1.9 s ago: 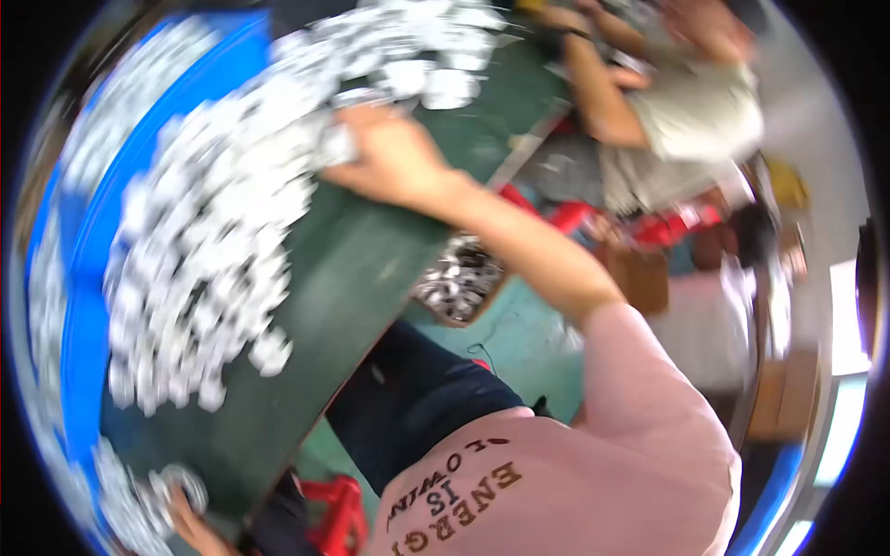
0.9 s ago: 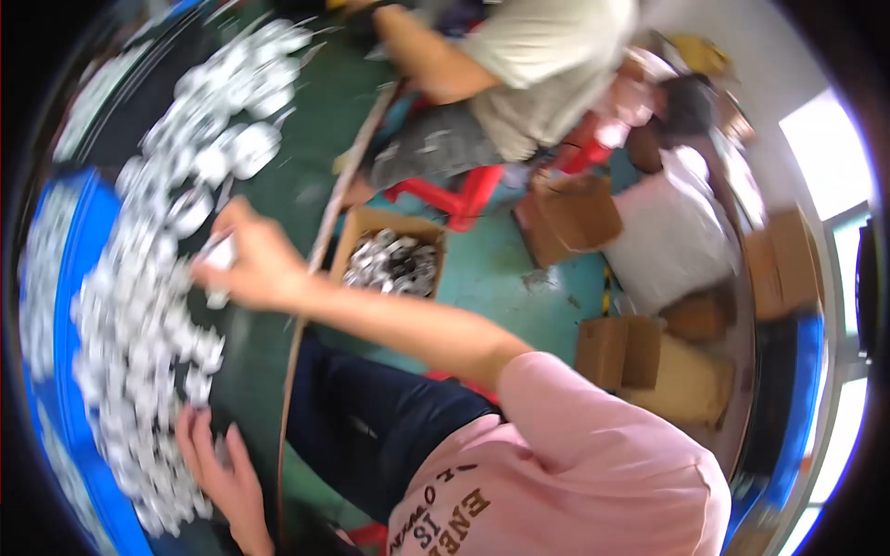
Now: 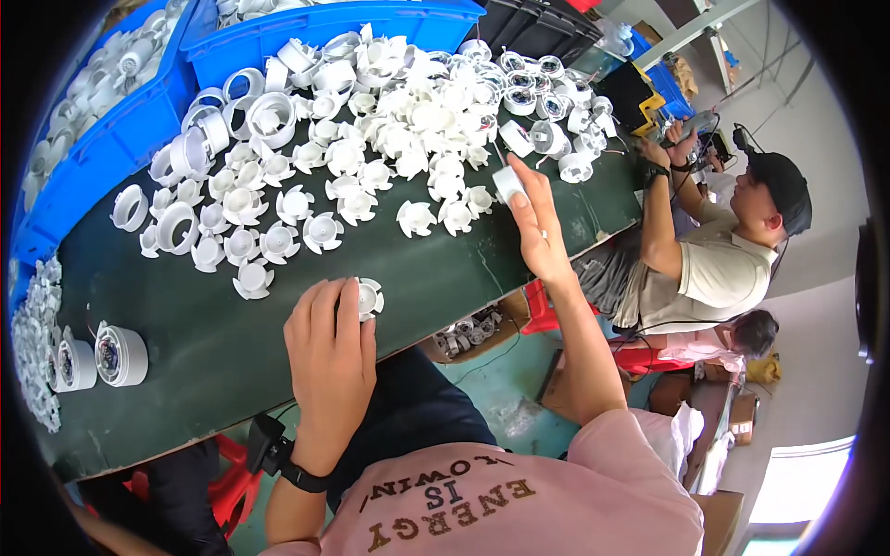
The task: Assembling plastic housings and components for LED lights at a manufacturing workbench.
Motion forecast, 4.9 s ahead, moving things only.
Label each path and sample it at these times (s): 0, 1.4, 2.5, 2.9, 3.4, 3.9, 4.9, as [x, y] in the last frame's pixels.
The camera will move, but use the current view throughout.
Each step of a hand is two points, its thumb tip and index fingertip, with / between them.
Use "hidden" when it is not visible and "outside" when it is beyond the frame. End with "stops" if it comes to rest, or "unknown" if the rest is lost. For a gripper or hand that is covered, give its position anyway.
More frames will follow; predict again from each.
round LED module with wire: [509, 183] [375, 377] [313, 410] [304, 384] [341, 352] [370, 351] hidden
white pronged reflector: hidden hidden [357, 397] [335, 362] hidden hidden hidden
white plastic sleeve ring: hidden hidden [337, 96] [372, 156] [372, 343] [383, 339] [325, 298]
left hand: [362, 322]/[354, 284] [412, 382]/[347, 292] [299, 370]/[341, 356] [267, 342]/[313, 322] [336, 312]/[335, 303] [321, 313]/[352, 309] [295, 274]/[311, 264]
right hand: [515, 195]/[510, 161] [415, 427]/[359, 337] [333, 121]/[329, 68] [364, 137]/[368, 127] [372, 321]/[343, 285] [388, 370]/[373, 291] [357, 347]/[354, 249]

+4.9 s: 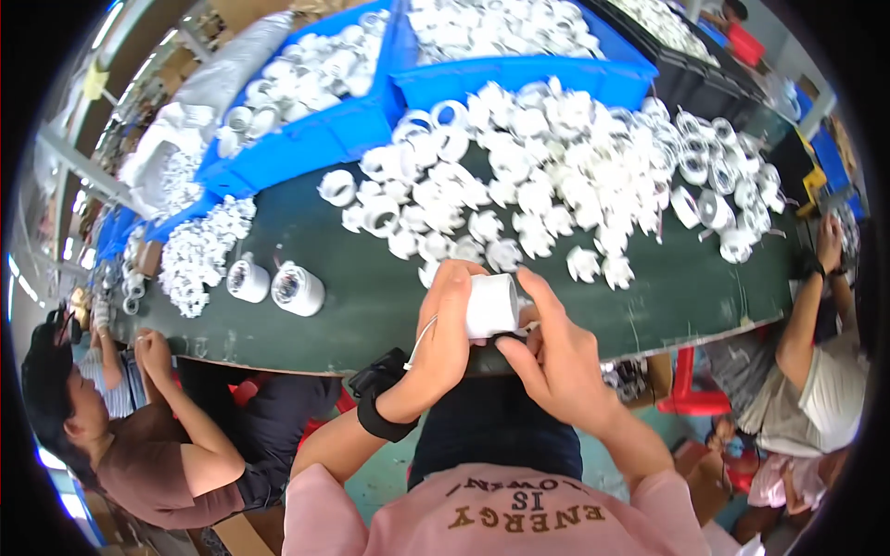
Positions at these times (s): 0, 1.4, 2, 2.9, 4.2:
round LED module with wire: hidden [572, 314] [551, 318] [581, 307] hidden
white plastic sleeve ring: [491, 306] [546, 308] [525, 315] [549, 288] hidden
white outer housing with bracket: hidden [506, 330] [504, 373] [516, 370] [507, 364]
left hand: [473, 280]/[487, 277] [535, 337]/[559, 249] [506, 338]/[487, 292] [488, 326]/[535, 315] [496, 373]/[501, 314]
right hand: [502, 353]/[524, 274] [553, 357]/[579, 271] [544, 342]/[559, 285] [572, 329]/[600, 267] [516, 407]/[551, 341]

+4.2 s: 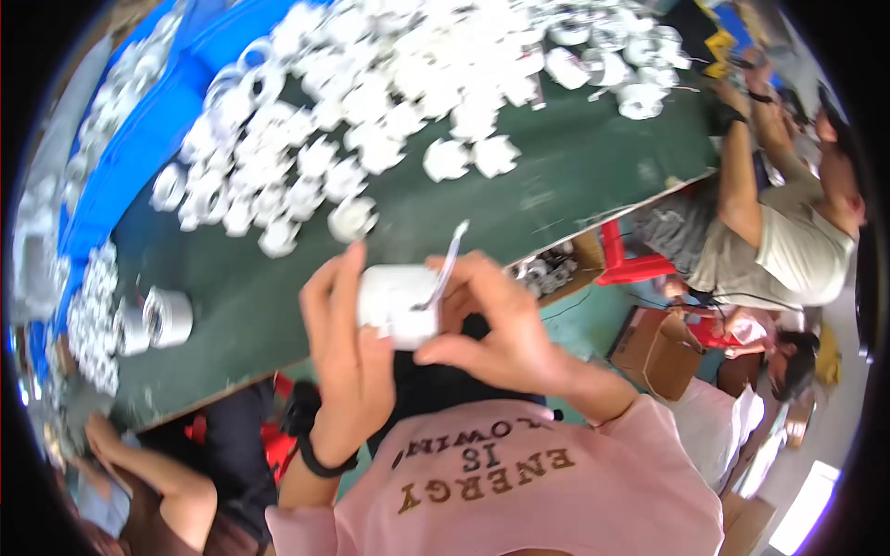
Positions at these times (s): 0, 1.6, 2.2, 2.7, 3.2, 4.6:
white outer housing with bracket: [396, 306] [190, 323] stops
round LED module with wire: hidden [495, 145] [482, 158] [260, 324] [308, 327] hidden
white pronged reflector: [494, 154] [494, 154] [403, 225] [329, 291] [388, 297] hidden
white plastic sleeve ring: hidden [320, 84] [320, 84] [328, 81] [356, 318] [412, 248]
left hand: [370, 332]/[353, 258] [300, 331]/[269, 299] [371, 324]/[329, 276] [286, 330]/[255, 287] [264, 307]/[311, 276] [384, 307]/[350, 193]
right hand: [416, 357]/[427, 267] [507, 154]/[500, 113] [473, 195]/[489, 99] [350, 91]/[333, 69] [383, 340]/[328, 276] [396, 302]/[397, 226]

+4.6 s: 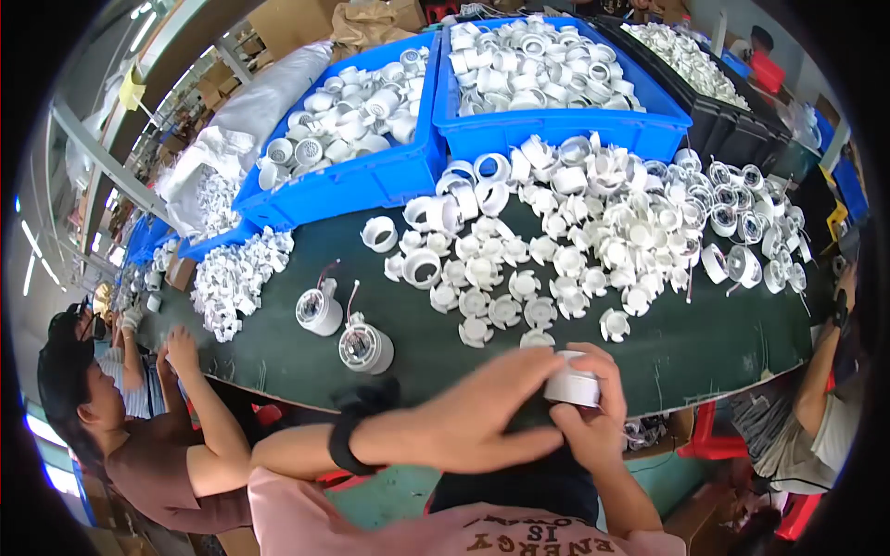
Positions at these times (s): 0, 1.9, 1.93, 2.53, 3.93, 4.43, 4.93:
white outer housing with bracket: hidden [551, 423] [551, 426] [523, 389] [361, 345] stops
round LED module with wire: [715, 263] [715, 263] [715, 263] [715, 263] [686, 309] [699, 311] [683, 303]
white pronged reflector: hidden hidden hidden hidden hidden [632, 321] [654, 374]
left hand: [545, 414]/[556, 331] [564, 450]/[557, 385] [566, 456]/[557, 388] [530, 403]/[517, 355] [648, 336]/[648, 309] [663, 311]/[637, 323] [660, 299]/[655, 302]
right hand: [543, 412]/[570, 362] [559, 476]/[589, 389] [559, 477]/[589, 390] [578, 426]/[606, 361] [677, 318]/[692, 282] [697, 320]/[705, 285] [687, 310]/[686, 279]

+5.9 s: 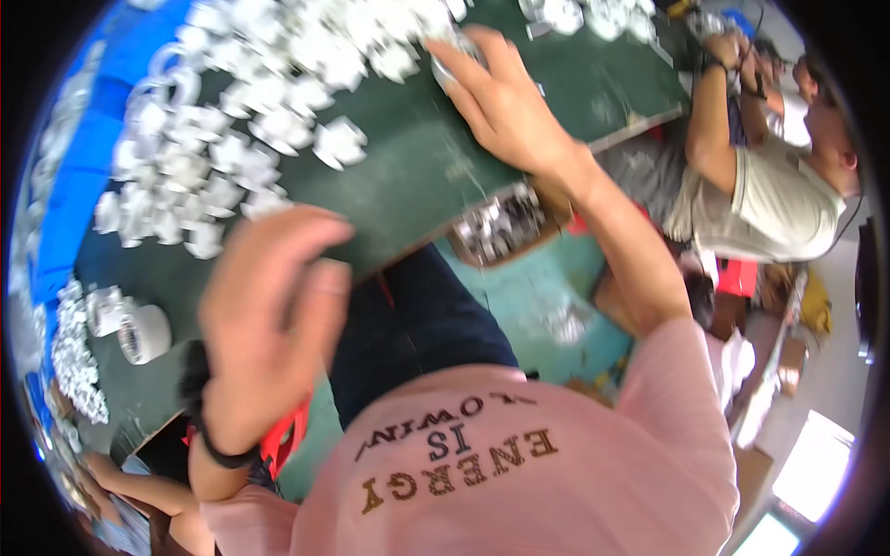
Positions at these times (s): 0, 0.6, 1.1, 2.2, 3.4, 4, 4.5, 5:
round LED module with wire: [456, 63] [199, 290] [160, 317] [251, 315] [220, 338] [224, 271] [232, 220] [288, 109]
white pronged reflector: hidden [278, 286] [256, 305] hidden hidden hidden hidden hidden
white plastic sleeve ring: hidden hidden [233, 41] [310, 283] [274, 308] [314, 315] [262, 188] [302, 131]
left hand: [333, 265]/[339, 227] [183, 284]/[231, 233] [160, 299]/[190, 256] [234, 262]/[285, 258] [219, 298]/[269, 259] [277, 267]/[310, 244] [206, 210]/[275, 190] [56, 178]/[43, 186]
right hand: [461, 83]/[443, 40] [254, 166]/[233, 143] [237, 45]/[258, 39] [333, 309]/[282, 241] [292, 375]/[250, 251] [254, 249]/[247, 271] [283, 257]/[240, 197] [336, 75]/[299, 101]

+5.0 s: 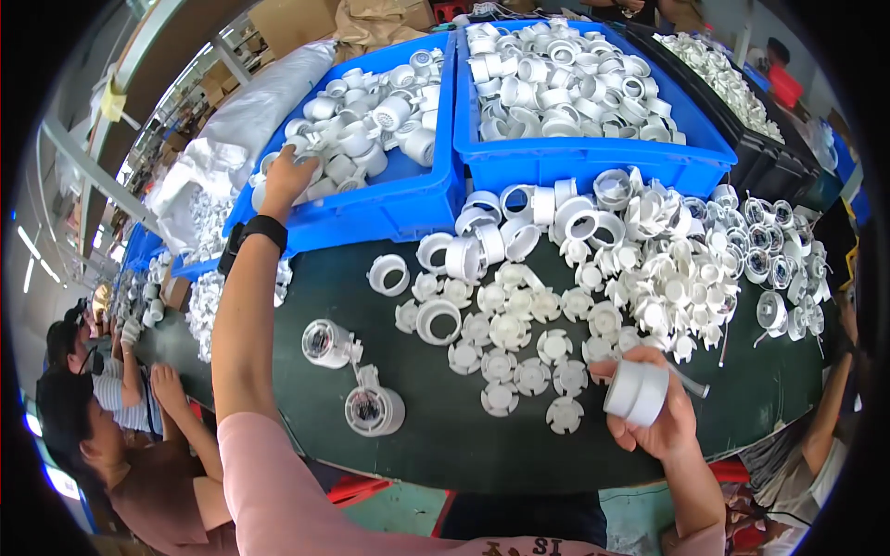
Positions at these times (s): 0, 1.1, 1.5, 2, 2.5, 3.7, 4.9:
round LED module with wire: [649, 396] [633, 397] [608, 423] [564, 513] hidden hidden hidden
white plastic sleeve ring: [629, 391] [609, 396] [570, 424] hidden hidden hidden hidden
white outer housing with bracket: hidden [362, 164] [426, 270] [517, 480] [524, 484] [363, 396] [363, 396]
round LED module with wire: [772, 311] [772, 311] [772, 311] [772, 311] [772, 311] [733, 317] [733, 354]
left hand: [316, 160]/[294, 148] [368, 183]/[361, 155] [437, 319]/[435, 242] [526, 512]/[523, 459] [541, 530]/[541, 478] [594, 429]/[615, 402] [641, 469]/[661, 442]
right hand: [677, 380]/[629, 355] [630, 414]/[612, 360] [585, 473]/[609, 375] [545, 539]/[575, 478] [547, 529]/[576, 474] [723, 334]/[745, 318] [733, 369]/[738, 339]

